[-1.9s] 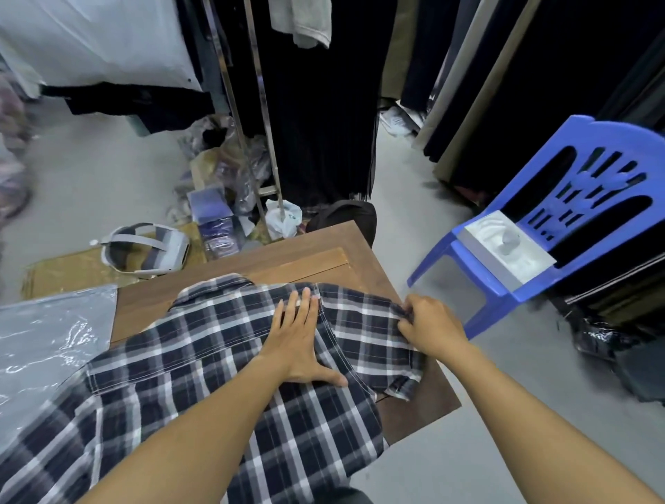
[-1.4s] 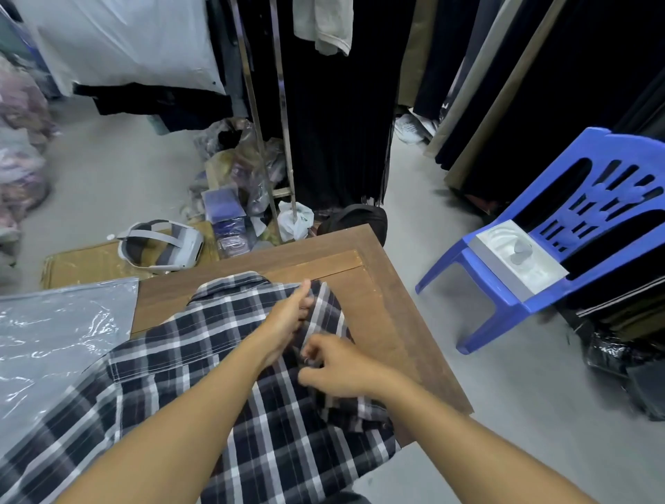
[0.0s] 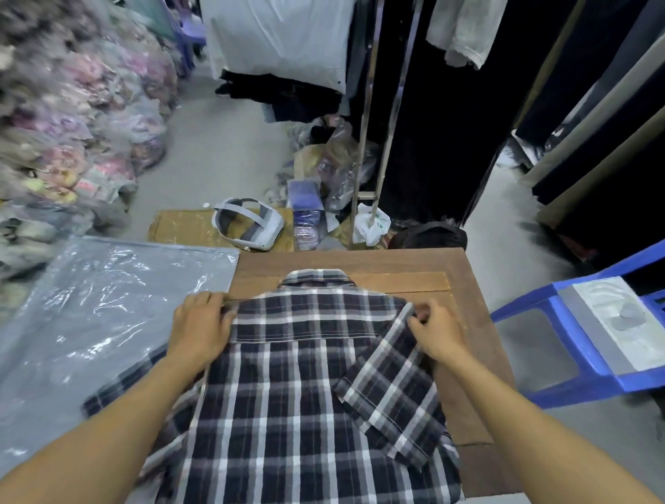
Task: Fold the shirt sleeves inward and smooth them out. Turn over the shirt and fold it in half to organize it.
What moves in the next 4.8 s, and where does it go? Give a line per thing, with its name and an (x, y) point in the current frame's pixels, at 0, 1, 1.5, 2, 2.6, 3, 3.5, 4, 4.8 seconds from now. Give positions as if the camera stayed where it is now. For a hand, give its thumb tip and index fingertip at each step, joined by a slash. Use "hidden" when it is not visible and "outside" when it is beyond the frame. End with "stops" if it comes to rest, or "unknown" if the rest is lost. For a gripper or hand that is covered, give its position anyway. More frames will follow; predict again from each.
dark plaid shirt: (306, 400) (304, 384) (295, 382) (294, 372) (311, 386) (328, 366) (322, 370) (319, 360) (318, 268)
left hand: (229, 312)/(224, 304) (196, 297)/(182, 293) (150, 339)/(130, 345) (201, 304)/(194, 296) (255, 316)/(243, 296) (266, 324)/(234, 288) (231, 294)/(212, 284) (230, 278)/(228, 276) (211, 167)/(208, 161)
right hand: (408, 315)/(412, 310) (253, 345)/(270, 275) (207, 402)/(226, 297) (198, 398)/(225, 296) (281, 343)/(291, 294) (244, 408)/(274, 324) (404, 279)/(409, 268) (414, 276)/(415, 277) (432, 158)/(432, 158)

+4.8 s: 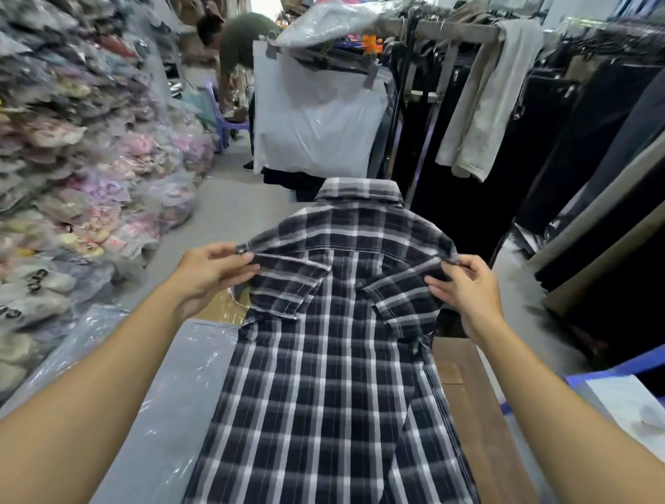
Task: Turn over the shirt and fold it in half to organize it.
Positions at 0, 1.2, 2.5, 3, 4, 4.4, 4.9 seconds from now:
dark plaid shirt: (338, 358) (329, 460) (333, 454) (333, 457) (344, 459) (370, 452) (308, 453)
left hand: (252, 260)/(249, 253) (234, 443)/(231, 435) (247, 342)/(235, 352) (320, 417)/(295, 360) (344, 490)/(339, 380) (385, 478)/(364, 371) (279, 392)/(288, 401)
right hand: (445, 263)/(444, 264) (427, 463)/(426, 450) (425, 362)/(430, 366) (361, 408)/(371, 371) (429, 432)/(443, 431) (403, 400)/(400, 375) (269, 388)/(283, 384)

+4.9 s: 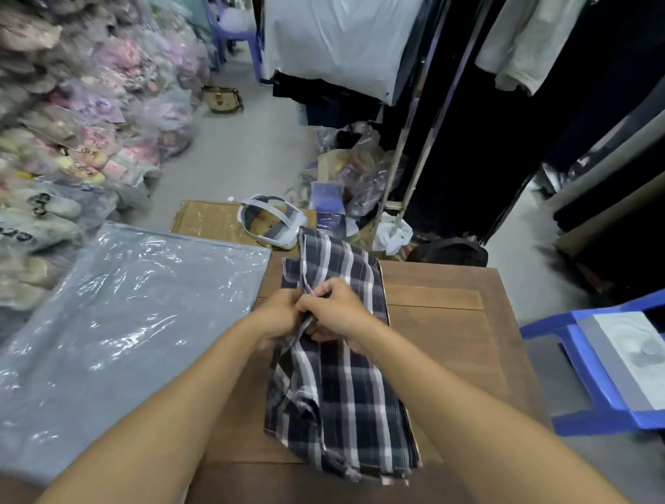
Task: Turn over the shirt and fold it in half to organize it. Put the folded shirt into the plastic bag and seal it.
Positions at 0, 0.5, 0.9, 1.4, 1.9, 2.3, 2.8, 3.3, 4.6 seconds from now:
dark plaid shirt: (338, 364) (332, 367) (336, 362) (337, 358) (334, 363) (336, 364) (357, 365) (412, 350) (424, 337)
clear plastic zip bag: (125, 338) (125, 338) (125, 338) (125, 338) (125, 338) (125, 338) (125, 338) (125, 338) (110, 349)
left hand: (305, 310)/(316, 318) (303, 300)/(311, 307) (302, 290)/(282, 263) (335, 295)/(329, 262) (336, 295)/(329, 263) (323, 266)/(319, 254) (303, 271)/(305, 273) (333, 363)/(321, 357) (235, 281)/(233, 293)
right hand: (298, 304)/(312, 301) (323, 311)/(334, 301) (339, 319)/(354, 294) (343, 292)/(352, 264) (337, 374)/(359, 333) (382, 359)/(393, 338) (409, 365)/(408, 352) (446, 303)/(429, 287) (251, 296)/(249, 291)

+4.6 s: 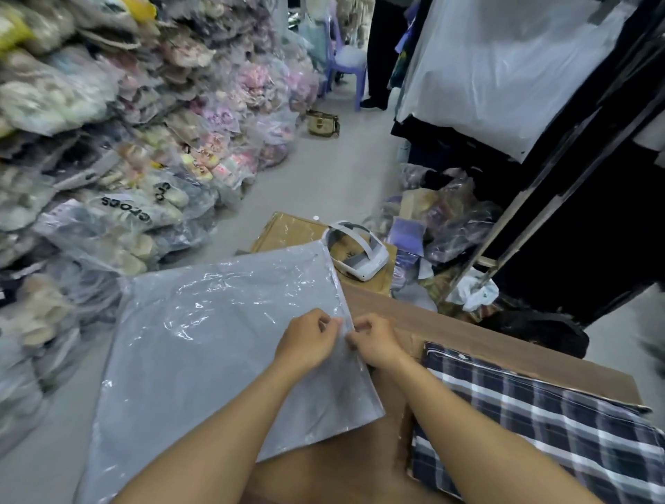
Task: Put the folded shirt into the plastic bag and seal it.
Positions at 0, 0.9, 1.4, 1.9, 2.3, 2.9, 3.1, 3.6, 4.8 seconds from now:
dark plaid shirt: (540, 436) (540, 436) (540, 436) (543, 451) (491, 446) (472, 430) (456, 427) (398, 404) (291, 371)
clear plastic zip bag: (223, 358) (256, 354) (273, 367) (276, 371) (277, 370) (273, 379) (272, 382) (298, 375) (314, 380)
left hand: (341, 317)/(332, 327) (320, 290)/(322, 281) (356, 325)/(353, 317) (371, 338)/(362, 328) (371, 342)/(369, 333) (375, 347)/(376, 341) (380, 350)/(379, 341) (398, 361)/(398, 353) (417, 373)/(413, 360)
right hand: (350, 335)/(350, 330) (334, 418)/(359, 335) (402, 383)/(388, 368) (429, 403)/(413, 387) (388, 403)/(382, 392) (392, 372)/(375, 364) (457, 366)/(459, 341) (410, 355)/(417, 336) (394, 380)/(397, 365)

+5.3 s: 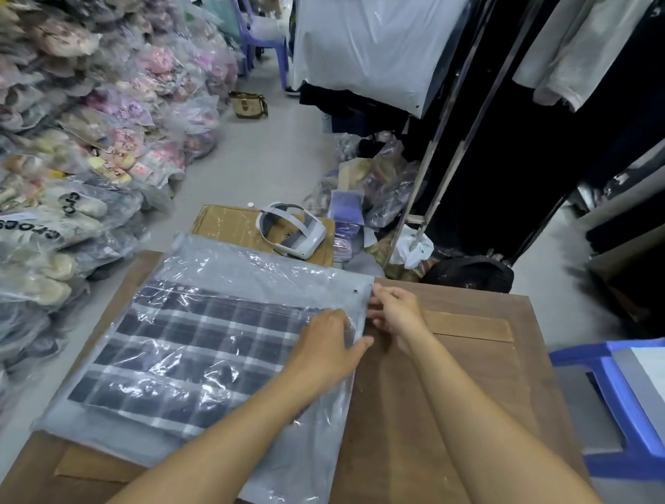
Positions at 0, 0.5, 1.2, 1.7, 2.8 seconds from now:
clear plastic zip bag: (213, 364) (219, 350) (226, 351) (247, 347) (262, 354)
left hand: (369, 334)/(349, 332) (359, 267)/(360, 275) (359, 244)/(356, 258) (365, 236)/(363, 247) (232, 360)/(209, 298)
right hand: (376, 286)/(370, 294) (370, 276)/(369, 283) (358, 312)/(361, 323) (368, 403)/(372, 409) (278, 350)/(300, 308)

